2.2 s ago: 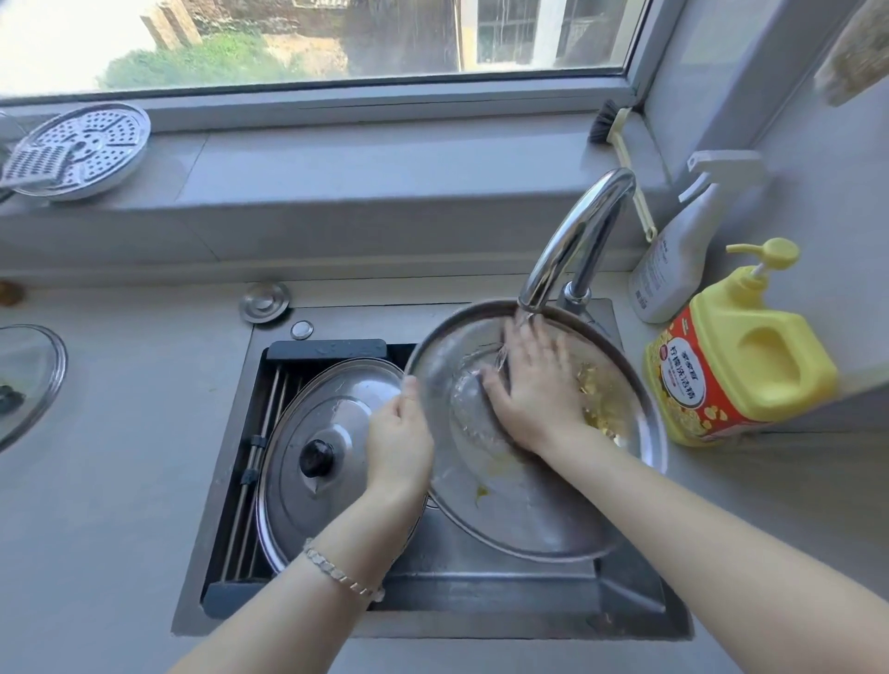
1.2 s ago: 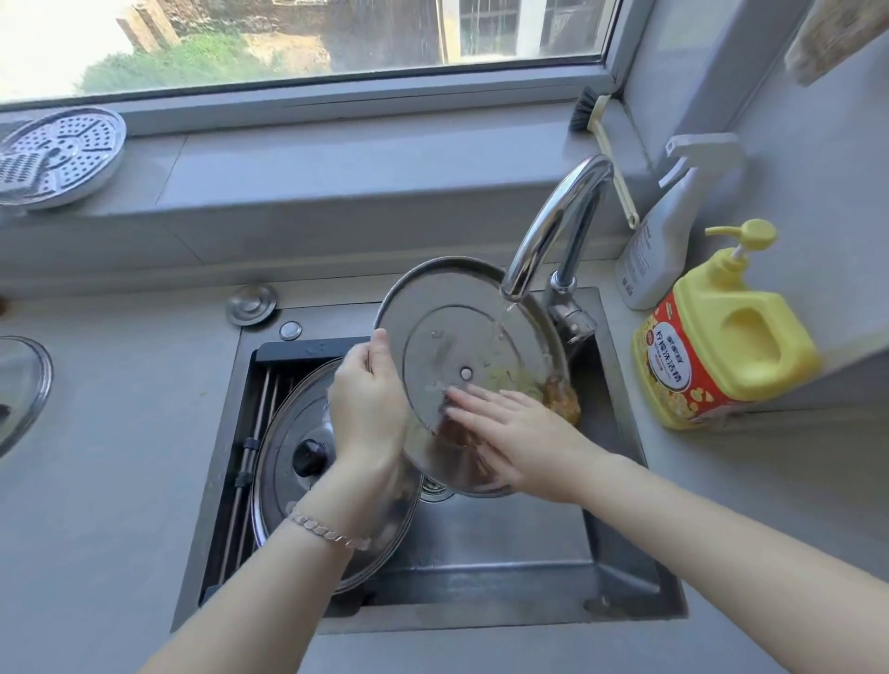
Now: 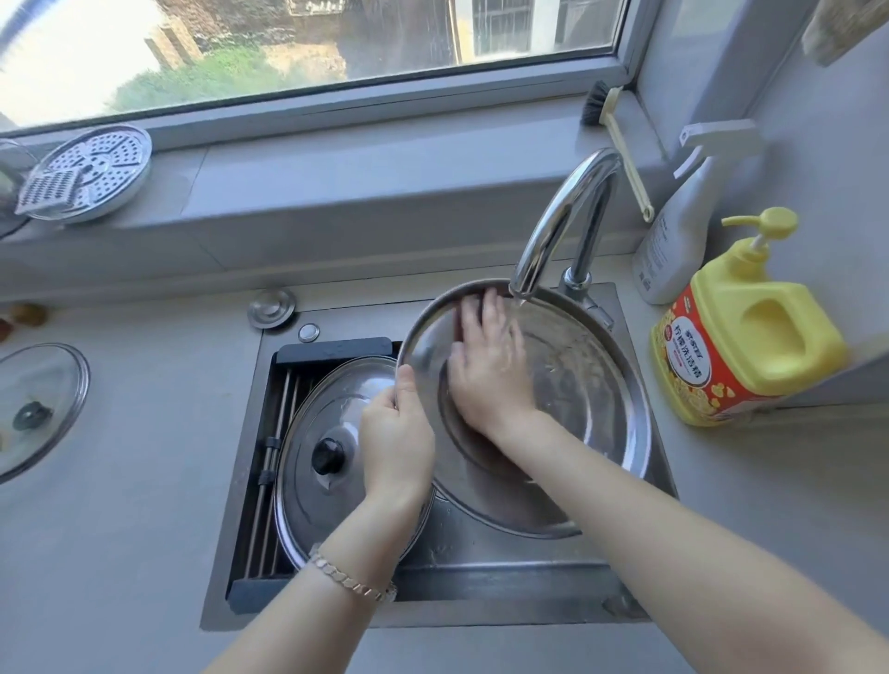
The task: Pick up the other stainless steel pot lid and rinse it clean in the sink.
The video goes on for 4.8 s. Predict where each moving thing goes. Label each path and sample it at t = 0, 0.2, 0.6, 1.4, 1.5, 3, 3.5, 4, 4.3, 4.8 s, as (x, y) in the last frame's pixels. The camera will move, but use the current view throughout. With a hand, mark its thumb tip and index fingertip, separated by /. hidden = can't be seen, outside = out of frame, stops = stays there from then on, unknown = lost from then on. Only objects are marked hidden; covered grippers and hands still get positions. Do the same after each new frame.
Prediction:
stainless steel lid with white knob: (524, 407) (500, 390) (524, 408) (515, 376) (502, 372) (478, 387) (468, 386) (501, 466) (502, 469) (562, 457)
left hand: (397, 361)/(409, 418) (382, 363)/(418, 399) (392, 359)/(400, 414) (391, 361)/(430, 387) (379, 358)/(412, 396) (398, 350)/(401, 363) (405, 427)/(403, 400) (407, 440)/(424, 416) (407, 458)/(418, 453) (493, 450)/(499, 470)
right hand: (455, 340)/(480, 298) (402, 431)/(384, 369) (455, 367)/(462, 304) (411, 416)/(395, 353) (411, 436)/(385, 385) (542, 466)/(545, 480) (535, 461)/(537, 465) (573, 383)/(525, 367) (625, 496)/(611, 494) (606, 463)/(585, 445)

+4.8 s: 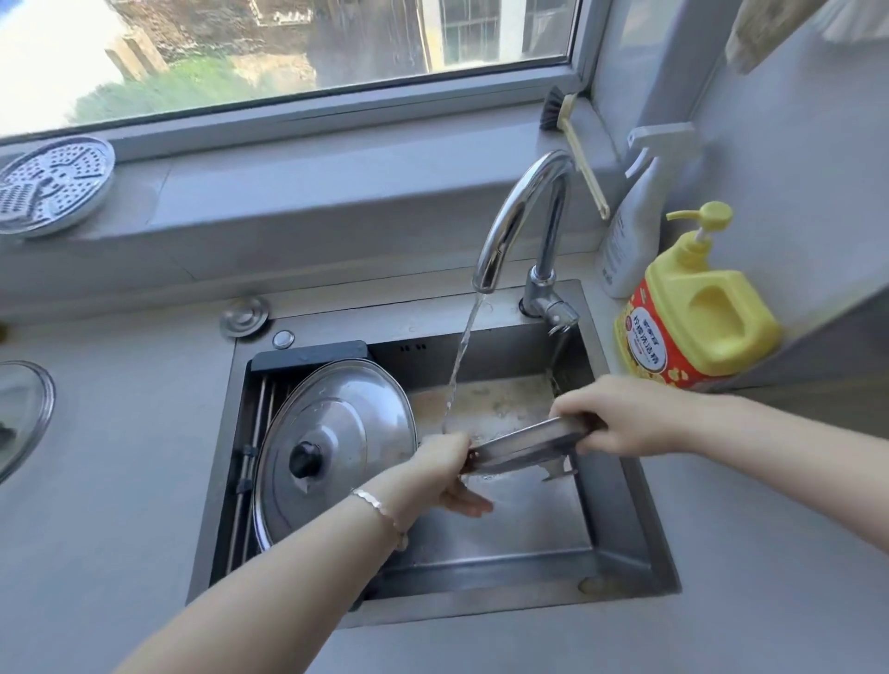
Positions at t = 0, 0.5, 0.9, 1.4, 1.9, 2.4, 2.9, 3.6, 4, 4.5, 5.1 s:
stainless steel lid with white knob: (532, 445) (504, 415) (492, 436) (489, 425) (461, 397) (447, 379) (396, 360) (445, 391) (443, 383) (417, 352) (418, 358)
left hand: (467, 443)/(474, 462) (454, 372)/(491, 412) (451, 368)/(471, 433) (453, 355)/(456, 414) (408, 333)/(431, 373) (371, 326)/(408, 355) (311, 340)/(351, 351) (339, 327)/(389, 335) (433, 383)/(439, 387) (381, 347)/(403, 357) (386, 353)/(405, 365)
right hand: (572, 447)/(553, 431) (492, 360)/(478, 310) (476, 323)/(461, 333) (473, 313)/(465, 327) (447, 315)/(430, 330) (418, 323)/(428, 299) (417, 412)/(430, 349) (517, 372)/(503, 388) (516, 396)/(545, 382) (468, 347)/(493, 315) (433, 401)/(451, 338)

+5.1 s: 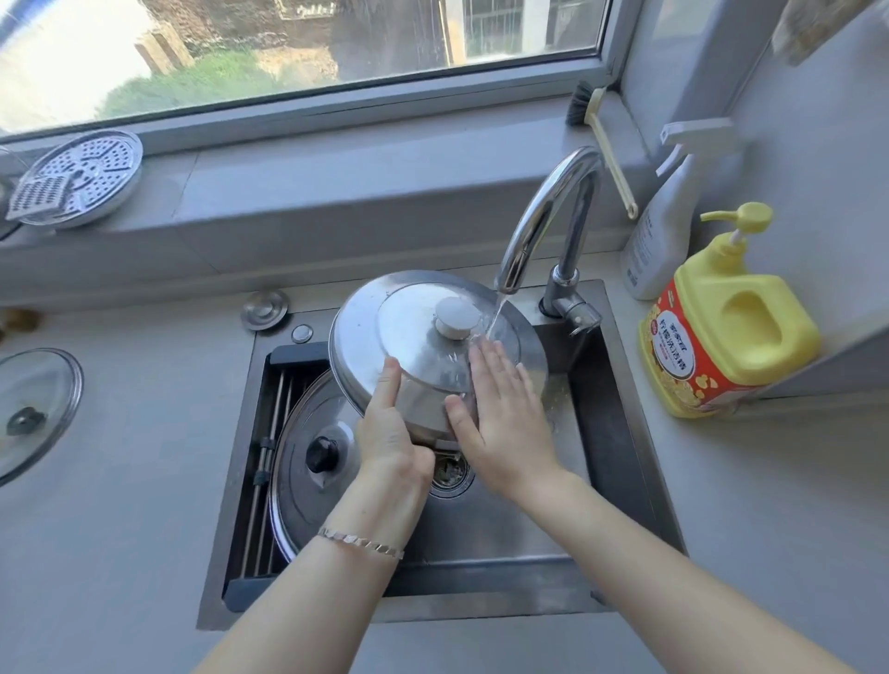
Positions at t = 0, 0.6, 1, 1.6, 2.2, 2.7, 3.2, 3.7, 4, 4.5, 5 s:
stainless steel lid with white knob: (438, 357) (470, 411) (483, 413) (479, 442) (457, 396) (479, 409) (450, 444) (450, 467) (394, 442) (347, 437) (335, 430)
left hand: (405, 351)/(423, 364) (429, 395)/(435, 388) (427, 412)/(437, 393) (443, 421)/(445, 410) (438, 358)/(428, 357) (484, 361)/(469, 359) (460, 405)/(451, 407) (355, 395)/(367, 421) (226, 495)/(236, 480) (173, 518)/(187, 511) (105, 522)/(121, 506)
right hand: (452, 402)/(471, 338) (512, 372)/(506, 329) (536, 299)/(515, 297) (472, 325)/(462, 317) (484, 338)/(500, 355) (575, 338)/(567, 343) (512, 364)/(515, 359) (470, 427)/(478, 445) (336, 431)/(349, 405) (292, 434)/(306, 409) (220, 438)/(224, 432)

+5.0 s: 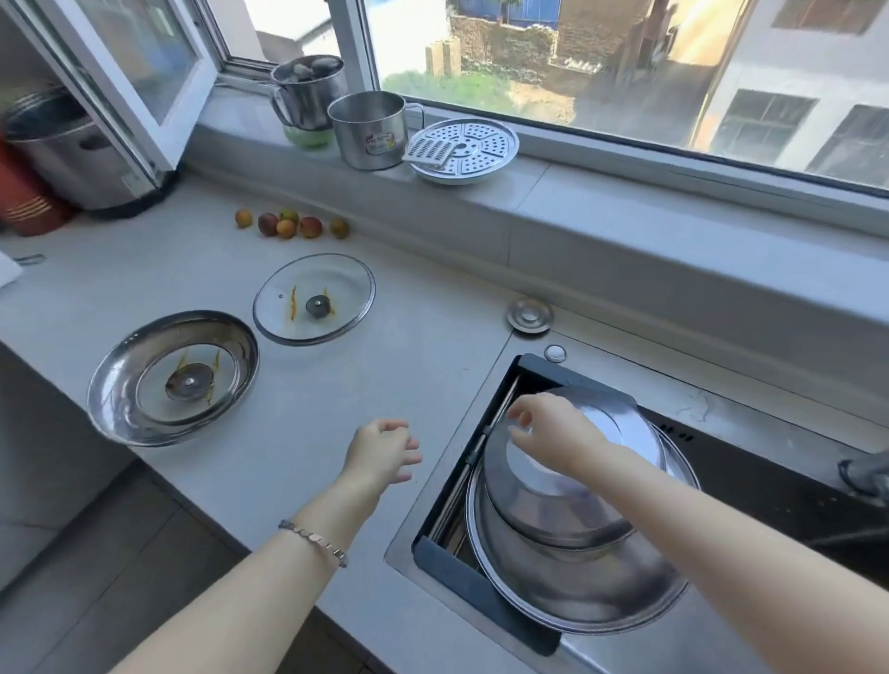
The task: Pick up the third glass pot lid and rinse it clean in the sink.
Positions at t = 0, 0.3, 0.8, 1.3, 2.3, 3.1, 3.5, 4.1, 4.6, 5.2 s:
glass lid with black knob and thin rim: (314, 299) (314, 299) (307, 299) (441, 294) (786, 526) (793, 507) (806, 515) (812, 510) (856, 566) (877, 605)
left hand: (399, 433)/(408, 425) (329, 380)/(334, 384) (309, 333)/(309, 331) (387, 323)/(392, 308) (730, 427)/(741, 457) (732, 414)/(739, 443) (755, 424)/(756, 451) (743, 431)/(752, 455) (763, 471)/(776, 501) (775, 487)/(789, 520)
right hand: (514, 420)/(507, 414) (457, 394)/(454, 394) (450, 391)/(450, 392) (571, 447)/(563, 446) outside outside (833, 541)/(834, 497) (844, 549)/(870, 502) (826, 518)/(846, 462) (812, 523)/(798, 454)

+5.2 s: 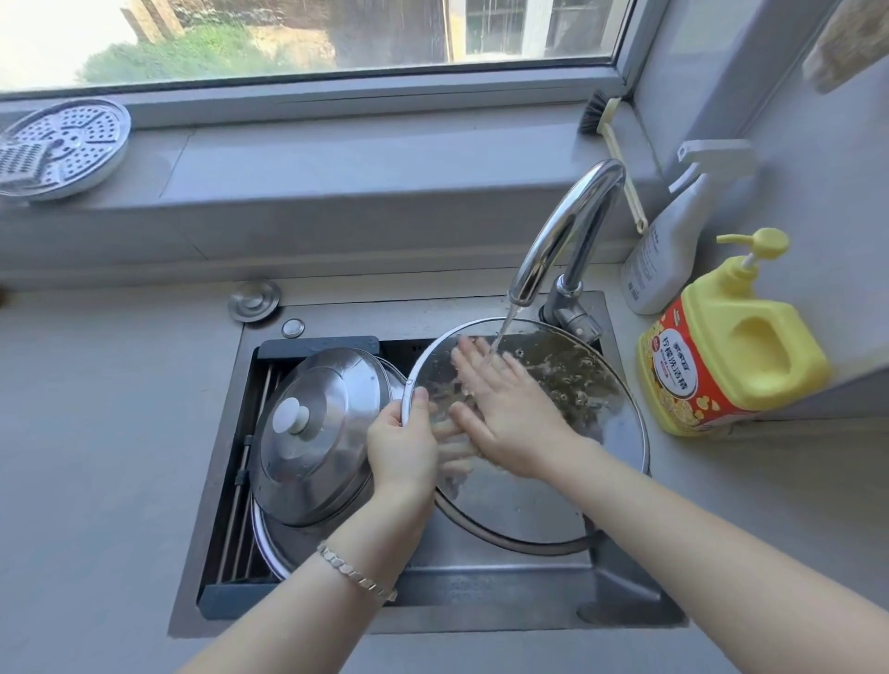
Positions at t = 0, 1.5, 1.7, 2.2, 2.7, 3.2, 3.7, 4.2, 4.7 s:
glass lid with black knob and thin rim: (525, 434) (524, 439) (509, 441) (468, 388) (450, 377) (478, 367) (509, 400) (556, 460) (553, 450)
left hand: (424, 383)/(437, 407) (431, 398)/(440, 414) (419, 394)/(427, 413) (396, 358)/(404, 381) (375, 341)/(383, 361) (394, 342)/(403, 363) (401, 357)/(418, 391) (431, 367)/(461, 407) (447, 372)/(455, 416)
right hand: (449, 402)/(447, 340) (442, 382)/(451, 341) (469, 373)/(479, 333) (490, 450)/(517, 455) (521, 463)/(536, 472) (539, 452)/(511, 458) (465, 508)/(433, 494) (457, 461)/(431, 407) (466, 396)/(476, 347)

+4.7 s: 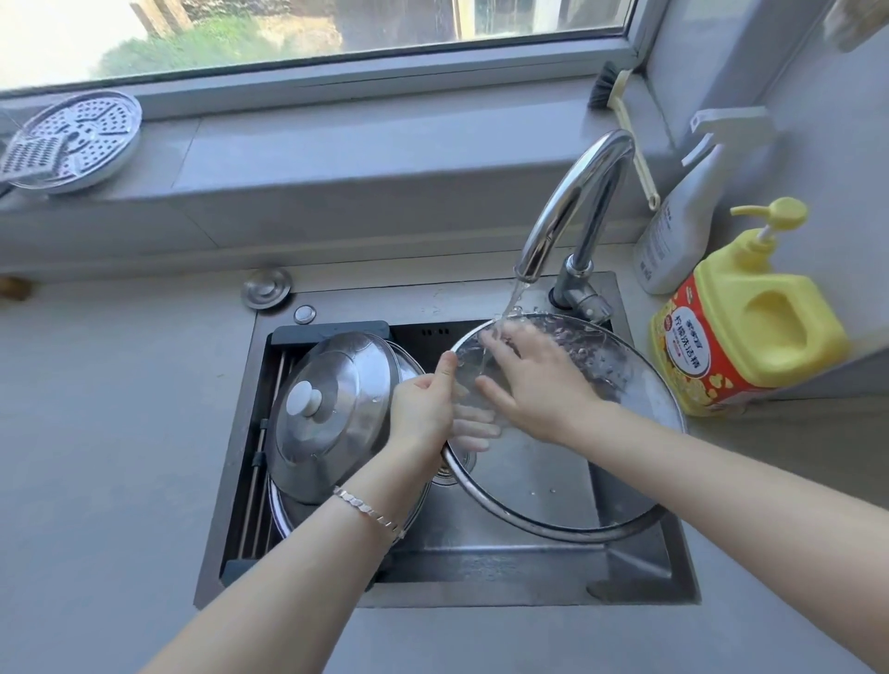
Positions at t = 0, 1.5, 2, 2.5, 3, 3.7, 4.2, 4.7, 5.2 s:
glass lid with black knob and thin rim: (561, 427) (522, 394) (492, 361) (475, 360) (445, 348) (463, 358) (519, 441) (505, 429) (466, 384)
left hand: (455, 351)/(463, 395) (486, 350)/(514, 388) (408, 313)/(460, 345) (399, 315)/(439, 344) (351, 320)/(404, 349) (377, 331)/(426, 363) (469, 366)/(485, 422) (449, 352)/(472, 409) (399, 317)/(430, 363)
right hand: (474, 375)/(484, 328) (500, 306)/(480, 299) (435, 348)/(432, 300) (415, 337)/(414, 296) (497, 354)/(520, 320) (496, 367)/(518, 331) (467, 336)/(465, 293) (449, 346)/(451, 287) (479, 331)/(486, 335)

